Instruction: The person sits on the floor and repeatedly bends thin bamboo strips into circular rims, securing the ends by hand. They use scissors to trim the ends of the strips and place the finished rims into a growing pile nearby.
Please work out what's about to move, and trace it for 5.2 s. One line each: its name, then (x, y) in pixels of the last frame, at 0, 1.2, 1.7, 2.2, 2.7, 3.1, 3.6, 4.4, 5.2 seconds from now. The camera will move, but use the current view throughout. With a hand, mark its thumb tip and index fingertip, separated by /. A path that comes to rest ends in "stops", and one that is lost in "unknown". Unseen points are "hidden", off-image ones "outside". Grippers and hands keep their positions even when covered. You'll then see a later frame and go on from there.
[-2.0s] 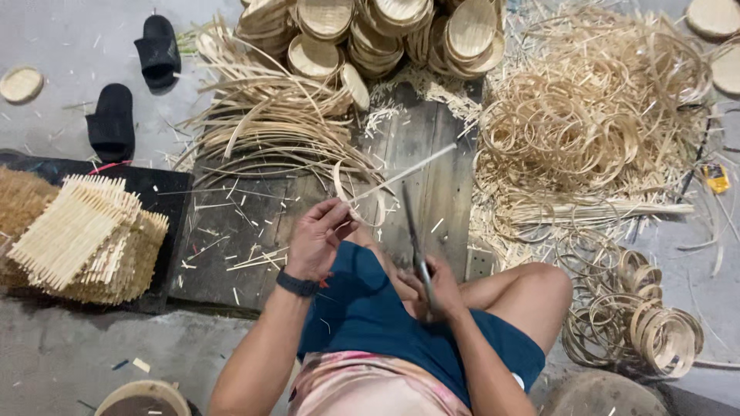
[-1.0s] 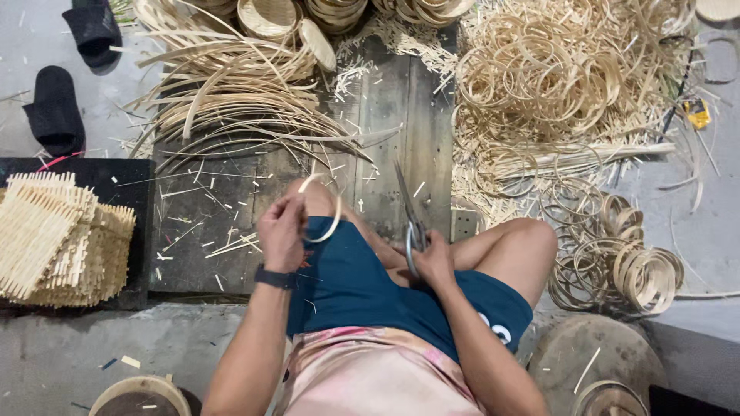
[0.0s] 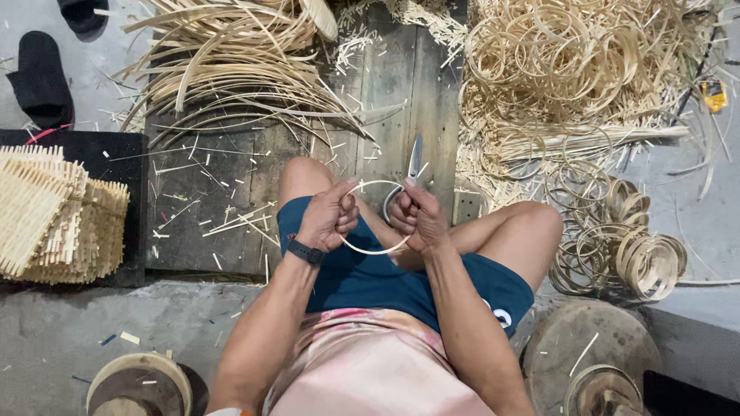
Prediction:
bamboo ring: (376, 217) (389, 251) hidden hidden hidden hidden hidden hidden hidden
bamboo rim strip: hidden hidden hidden hidden (325, 132) (307, 223) (339, 212) (326, 224) (302, 232)
left hand: (352, 180)/(342, 200) (367, 186)/(389, 220) (334, 208)/(338, 209) (297, 218)/(301, 218) (289, 218)/(292, 217) (203, 174)/(218, 164) (215, 198)/(233, 212) (257, 205)/(266, 210) (307, 219)/(302, 229)
right hand: (411, 181)/(409, 205) (389, 220)/(390, 210) (430, 177)/(430, 175) (362, 139)/(369, 127) (376, 153)/(378, 148) (397, 240)/(389, 229) (417, 165)/(413, 165) (338, 174)/(342, 171) (323, 228)/(302, 221)

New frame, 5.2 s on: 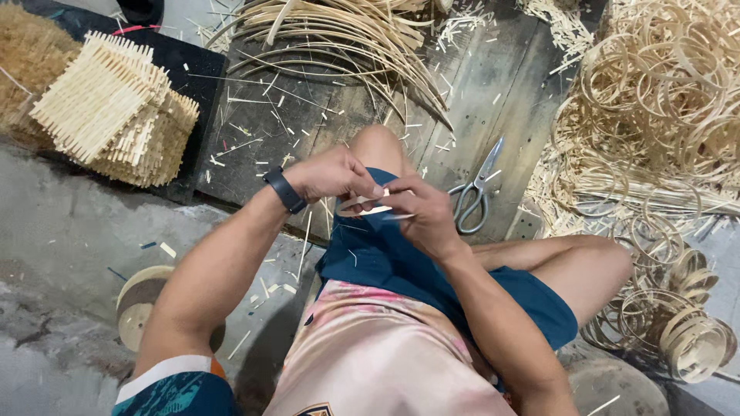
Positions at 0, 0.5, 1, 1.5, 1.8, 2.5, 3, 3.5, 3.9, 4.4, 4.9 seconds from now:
bamboo rim strip: (370, 206) (378, 207) (412, 163) (422, 171) (426, 176) (422, 188) (452, 210) (436, 184) (468, 193) (449, 180) (473, 207)
thin bamboo binding strip: hidden hidden (421, 186) (423, 198) (427, 201) (432, 196) (442, 206) (452, 216) (461, 215) (476, 213) (472, 217)
left hand: (377, 193)/(369, 201) (378, 200)/(375, 210) (395, 190)/(400, 191) (400, 190)/(403, 196) (404, 193)/(406, 200) (418, 208)/(420, 205) (430, 213)/(433, 222) (433, 216)/(441, 212) (438, 208)/(440, 215) (442, 218)/(455, 210) (436, 184)/(440, 176)
right hand: (393, 207)/(377, 197) (385, 206)/(389, 195) (428, 199)/(430, 199) (431, 209)/(432, 212) (431, 214)/(431, 217) (455, 208)/(464, 193) (454, 216)/(451, 217) (433, 224)/(435, 219) (463, 220)/(457, 219) (457, 215)/(457, 204) (461, 249)/(465, 237)

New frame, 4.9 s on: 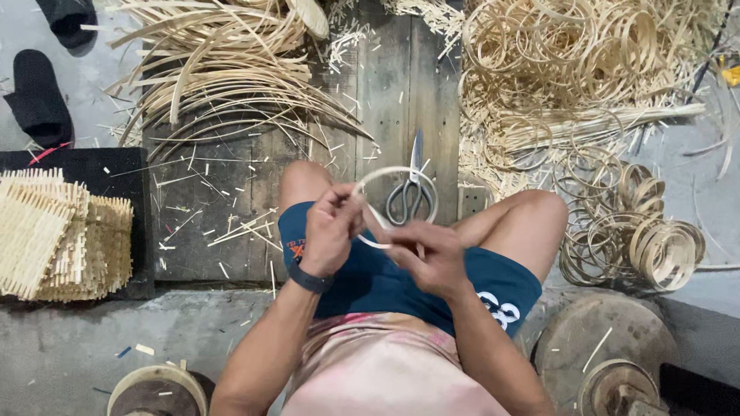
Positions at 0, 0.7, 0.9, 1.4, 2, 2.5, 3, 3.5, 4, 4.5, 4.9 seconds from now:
metal scissors: (413, 179) (413, 179) (413, 179) (413, 179) (413, 179) (413, 179) (413, 179) (412, 190) (411, 212) (380, 234) (382, 236)
bamboo rim strip: (395, 208) (394, 263) (385, 259) (359, 230) (388, 252) (383, 231) (354, 212) (311, 187) (329, 188) (332, 183) (333, 191)
thin bamboo binding strip: (379, 220) (410, 197) (389, 219) (396, 221) hidden hidden (338, 214) (333, 199) (339, 192) (344, 186) hidden
left hand: (358, 198)/(360, 190) (376, 225)/(383, 216) (377, 227)/(380, 221) (375, 215)/(381, 213) (388, 214)/(378, 224) (363, 199)/(356, 202) (333, 233)/(333, 217) (314, 210)/(314, 198) (313, 202)/(317, 196) (319, 201)/(321, 194) (323, 203)/(325, 196)
right hand: (396, 250)/(394, 238) (396, 208)/(394, 209) (392, 212)/(394, 215) (404, 224)/(397, 215) (396, 219)/(400, 217) (405, 206)/(400, 198) (347, 221)/(345, 234) (399, 201)/(408, 202) (403, 217)/(409, 211) (381, 262)/(397, 237) (384, 265)/(403, 249)

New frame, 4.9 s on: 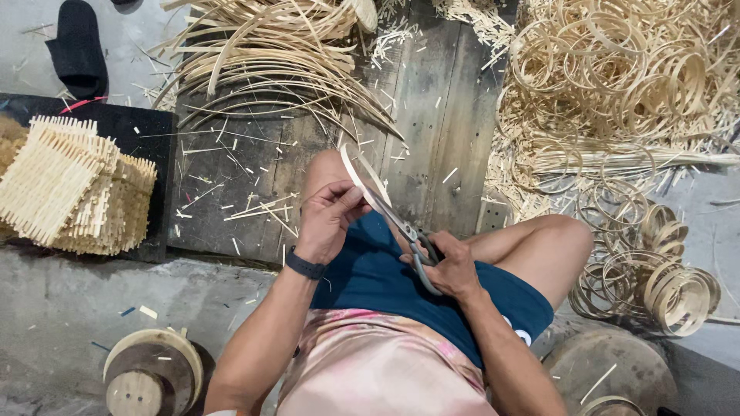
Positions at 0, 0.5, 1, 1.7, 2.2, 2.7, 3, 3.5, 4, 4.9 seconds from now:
metal scissors: (407, 232) (444, 180) stops
bamboo rim strip: (365, 180) (383, 208) (413, 250) (412, 212) (413, 227) (416, 207) (419, 219) (421, 220) (473, 175) (568, 93)
left hand: (354, 191)/(357, 185) (347, 182)/(354, 186) (401, 191)/(415, 207) (393, 167)/(400, 184) (404, 183)/(391, 205) (392, 175)/(389, 192) (400, 176)/(395, 196) (400, 178)/(396, 197) (371, 156)/(375, 155) (388, 150)/(386, 148)
right hand: (405, 261)/(425, 248) (434, 205)/(443, 198) (409, 222)/(406, 206) (474, 182)/(446, 191) (449, 189)/(455, 216) (470, 184)/(450, 206) (462, 186)/(456, 214) (465, 185)/(462, 213) (516, 195)/(515, 183) (446, 219)/(450, 203)

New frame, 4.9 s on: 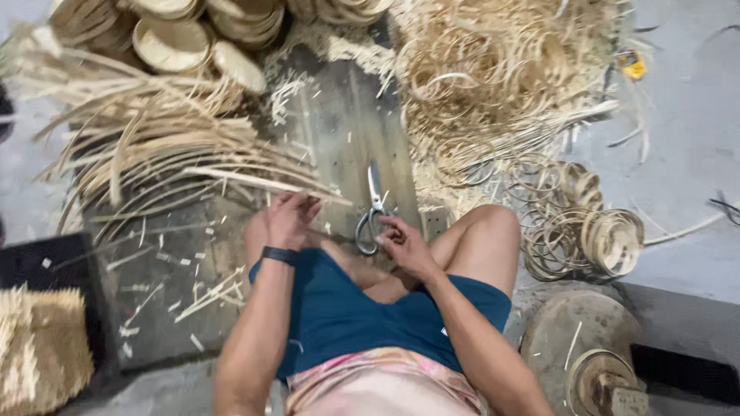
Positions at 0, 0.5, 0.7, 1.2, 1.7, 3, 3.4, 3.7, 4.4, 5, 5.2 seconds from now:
bamboo rim strip: (268, 184) (278, 265) (300, 309) (311, 318) (295, 313) (278, 307) (280, 307) (289, 304) (305, 304) (328, 267) (321, 260)
left hand: (301, 194)/(299, 192) (185, 261)/(191, 250) (141, 286)/(150, 281) (197, 296)/(219, 312) (234, 297)/(235, 313) (279, 291)/(284, 303) (286, 292)/(289, 306) (288, 294)/(286, 305) (286, 299)/(296, 309) (294, 275)/(307, 281) (285, 275)/(300, 281)
right hand: (378, 239)/(377, 222) (388, 233)/(382, 232) (429, 227)/(415, 231) (375, 248)/(378, 264) (317, 261)/(338, 272) (316, 301)/(280, 300) (322, 305)/(282, 303) (307, 292)/(301, 278) (311, 282)/(318, 275) (345, 239)/(344, 236) (439, 167)/(438, 169)

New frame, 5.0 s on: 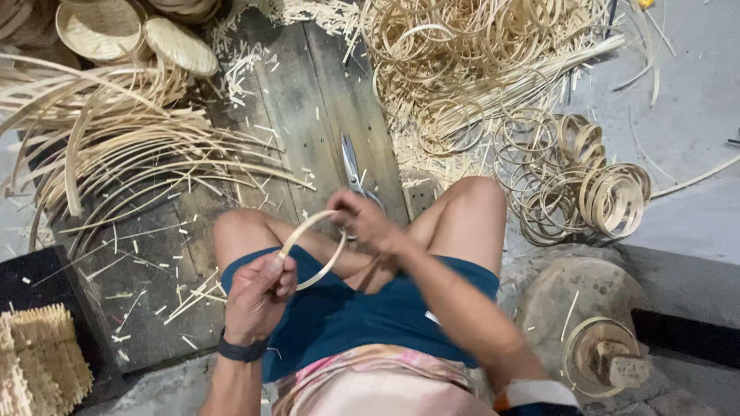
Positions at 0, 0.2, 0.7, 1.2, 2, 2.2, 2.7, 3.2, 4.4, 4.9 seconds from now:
bamboo rim strip: (312, 250) (303, 243) (291, 220) (277, 193) (271, 221) (297, 219) (276, 227) (337, 223) (378, 251) (294, 219)
thin bamboo binding strip: hidden hidden hidden (335, 184) (282, 246) (306, 242) (295, 234) (327, 239) (383, 252) (284, 216)
left hand: (274, 261)/(289, 266) (265, 260)/(282, 266) (246, 240)/(262, 244) (263, 214)/(279, 212) (271, 253)/(279, 245) (283, 254)/(296, 253) (290, 250)/(294, 245) (313, 246)/(325, 253) (355, 264)/(364, 271) (306, 241)/(311, 234)
right hand: (331, 218)/(332, 213) (439, 130)/(438, 132) (450, 122)/(447, 120) (349, 190)/(344, 182) (293, 250)/(289, 245) (313, 229)/(309, 226) (301, 238)/(298, 224) (347, 208)/(330, 222) (315, 206)/(309, 212) (309, 240)/(301, 230)

